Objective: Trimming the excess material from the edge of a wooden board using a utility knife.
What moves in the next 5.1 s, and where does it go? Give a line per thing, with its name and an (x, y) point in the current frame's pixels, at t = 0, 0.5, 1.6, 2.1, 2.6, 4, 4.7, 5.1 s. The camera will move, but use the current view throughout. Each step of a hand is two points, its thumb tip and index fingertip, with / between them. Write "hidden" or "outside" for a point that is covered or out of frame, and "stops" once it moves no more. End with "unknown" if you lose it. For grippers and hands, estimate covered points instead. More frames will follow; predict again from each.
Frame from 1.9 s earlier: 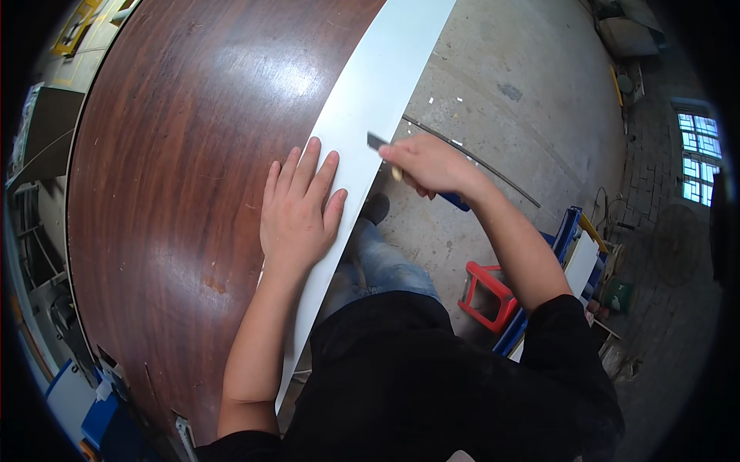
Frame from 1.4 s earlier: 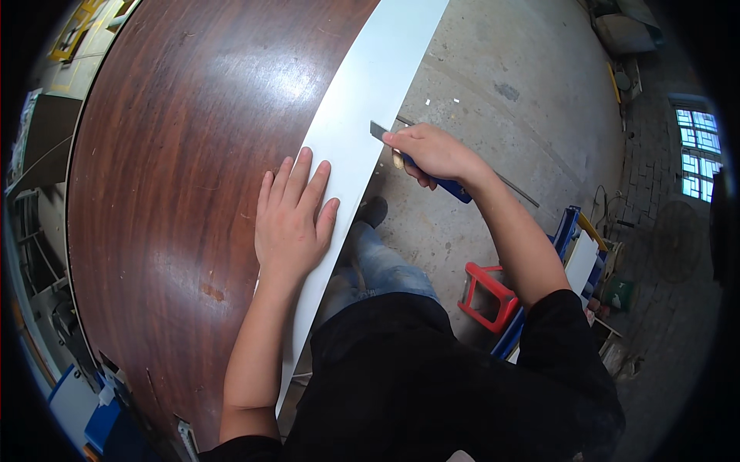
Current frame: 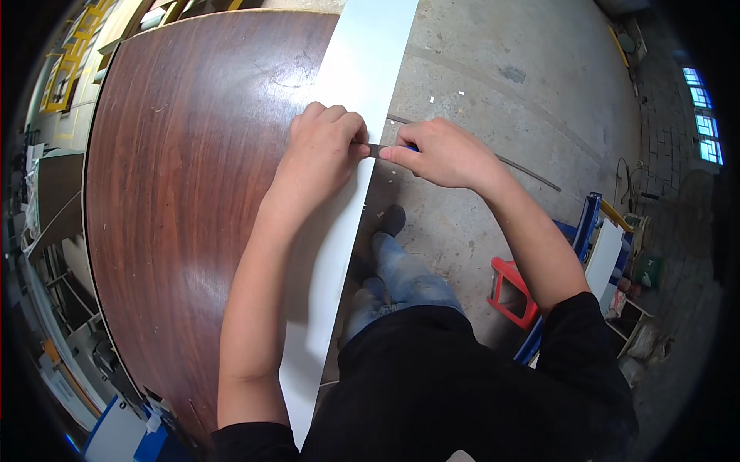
blue utility knife: (414, 152) (423, 150) (416, 186) (408, 215) (401, 246) (386, 284) (394, 279) (387, 287)
left hand: (362, 147)/(357, 140) (357, 140)/(350, 135) (344, 169)/(342, 172) (341, 203)/(335, 196) (337, 235)/(331, 229) (327, 268)/(324, 267) (336, 261)/(332, 259) (329, 273)/(324, 271)
right hand: (386, 155)/(407, 157) (386, 153)/(407, 156) (377, 188)/(397, 189) (366, 217)/(391, 216) (360, 248)/(385, 247) (352, 283)/(375, 279) (358, 275)/(381, 273) (352, 286)/(375, 284)

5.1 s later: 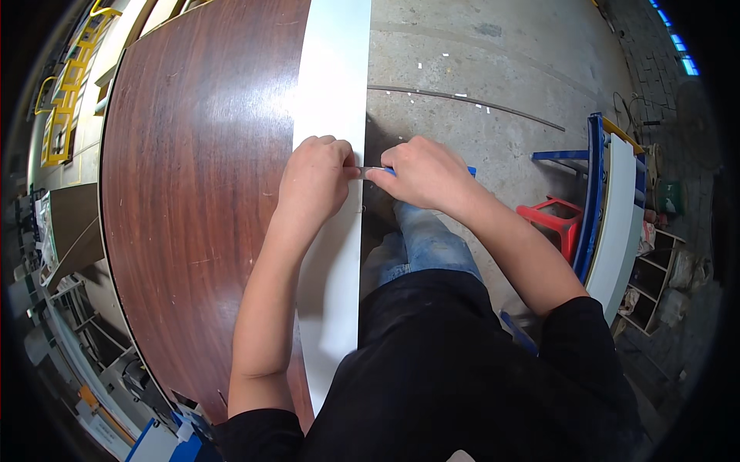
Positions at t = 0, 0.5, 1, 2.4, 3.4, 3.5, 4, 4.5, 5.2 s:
blue utility knife: (410, 172) (410, 176) (406, 183) (397, 209) (388, 275) (388, 281) (386, 300) (384, 321) (379, 306)
left hand: (349, 169)/(343, 167) (348, 175)/(340, 172) (345, 182)/(339, 179) (334, 205)/(329, 202) (332, 270)/(326, 269) (332, 276)/(326, 274) (329, 295)/(325, 294) (328, 318)/(326, 316) (326, 307)/(320, 304)
right hand: (374, 175)/(398, 177) (372, 180)/(396, 181) (371, 189)/(396, 189) (359, 215)/(383, 212) (352, 279)/(379, 279) (354, 284)/(378, 285) (353, 303)/(375, 302) (350, 325)/(374, 326) (346, 312)/(367, 306)

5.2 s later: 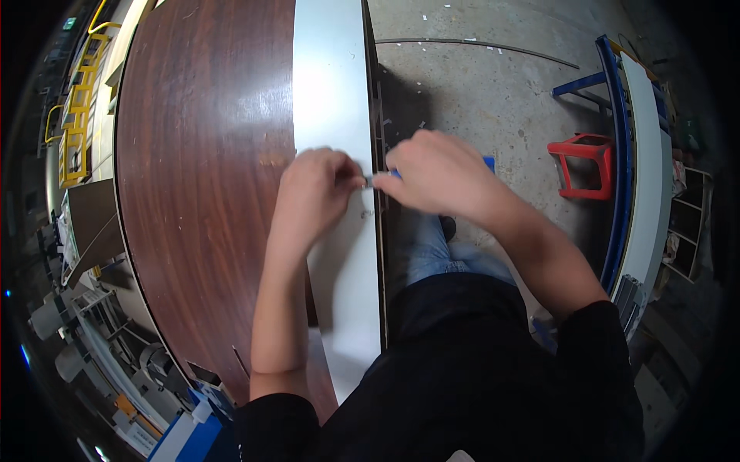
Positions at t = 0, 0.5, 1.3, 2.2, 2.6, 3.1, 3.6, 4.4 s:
blue utility knife: (423, 173) (428, 171) (430, 185) (427, 185) (428, 197) (430, 203) (425, 197) (420, 189)
left hand: (359, 181)/(351, 178) (360, 174)/(353, 169) (363, 190)/(357, 182) (368, 186)/(359, 183) (368, 196)/(360, 196) (362, 204)/(359, 204) (357, 195)/(351, 190) (354, 196)/(343, 192)
right hand: (383, 183)/(409, 180) (387, 181)/(415, 179) (385, 197)/(412, 188) (392, 192)/(419, 187) (394, 205)/(422, 200) (394, 211)/(422, 206) (390, 204)/(417, 197) (385, 196)/(413, 191)

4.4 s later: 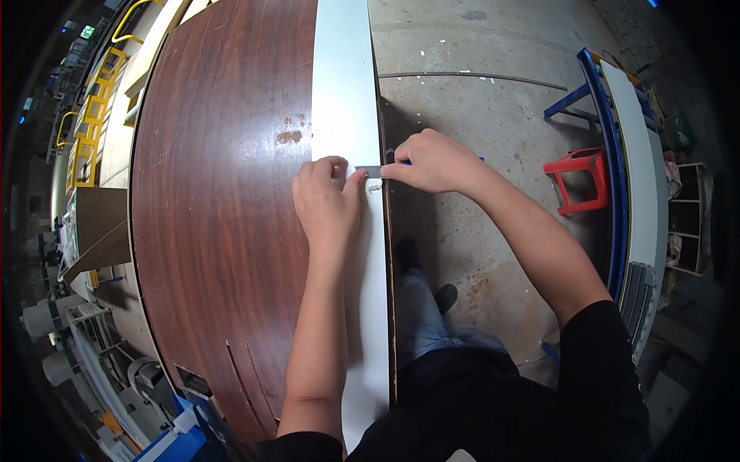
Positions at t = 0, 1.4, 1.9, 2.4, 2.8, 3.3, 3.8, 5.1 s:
blue utility knife: (419, 166) (429, 195) (428, 214) (420, 198) (413, 186) (418, 193) (425, 205) (430, 206)
left hand: (358, 174)/(347, 172) (370, 203)/(366, 199) (369, 222)/(364, 212) (393, 381)/(350, 354) (390, 375)/(351, 354) stops
right hand: (386, 172)/(412, 172) (391, 208)/(422, 207) (392, 224)/(421, 225) (390, 209)/(413, 205) (384, 192)/(407, 189) (384, 201)/(405, 191) (387, 216)/(408, 208) (391, 212)/(417, 207)

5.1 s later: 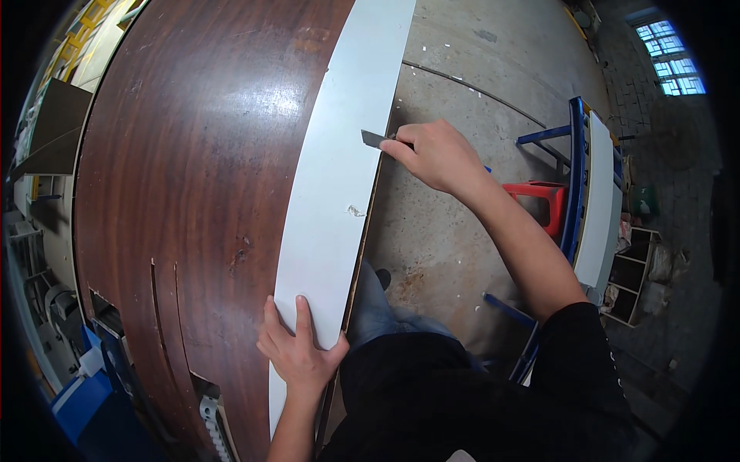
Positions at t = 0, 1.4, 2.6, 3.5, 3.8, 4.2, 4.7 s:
blue utility knife: (424, 152) (410, 210) (414, 173) (415, 166) (418, 163) (411, 194) (413, 181)
right hand: (386, 145)/(409, 152) (373, 210)/(398, 212) (380, 159)/(397, 170) (376, 163)/(396, 169) (376, 161)/(400, 170) (375, 182)/(395, 189) (372, 186)/(393, 191)

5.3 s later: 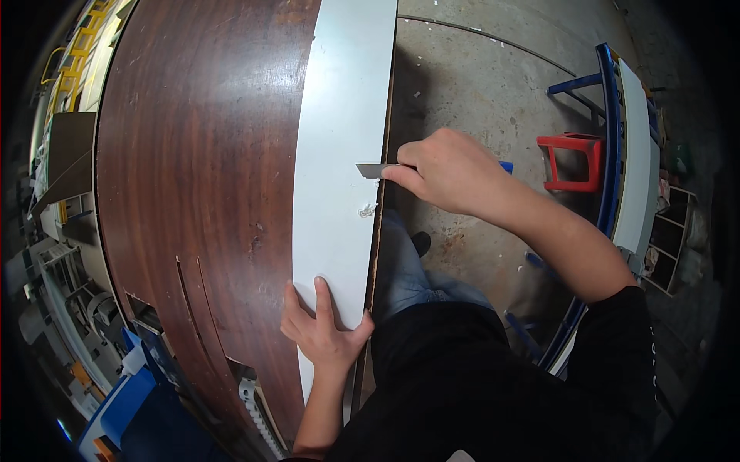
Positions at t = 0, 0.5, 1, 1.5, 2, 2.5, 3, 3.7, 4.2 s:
blue utility knife: (432, 170) (426, 159) (423, 182) (426, 141) (422, 190) (420, 216) (435, 268) (539, 294) (540, 232)
left hand: (361, 313)/(319, 278) (361, 312)/(320, 278) (361, 312)/(319, 278) (362, 309)/(320, 276) (362, 308)/(320, 274) (360, 306)/(318, 271) (353, 291)/(310, 263) (385, 200)/(363, 159) (402, 166)/(374, 116)
right hand: (390, 165)/(414, 167) (381, 162)/(405, 164) (381, 180)/(404, 178) (382, 168)/(409, 168) (380, 188)/(404, 185) (378, 219)/(404, 216) (407, 272)/(423, 266) (542, 269)/(535, 279) (535, 204)/(533, 220)

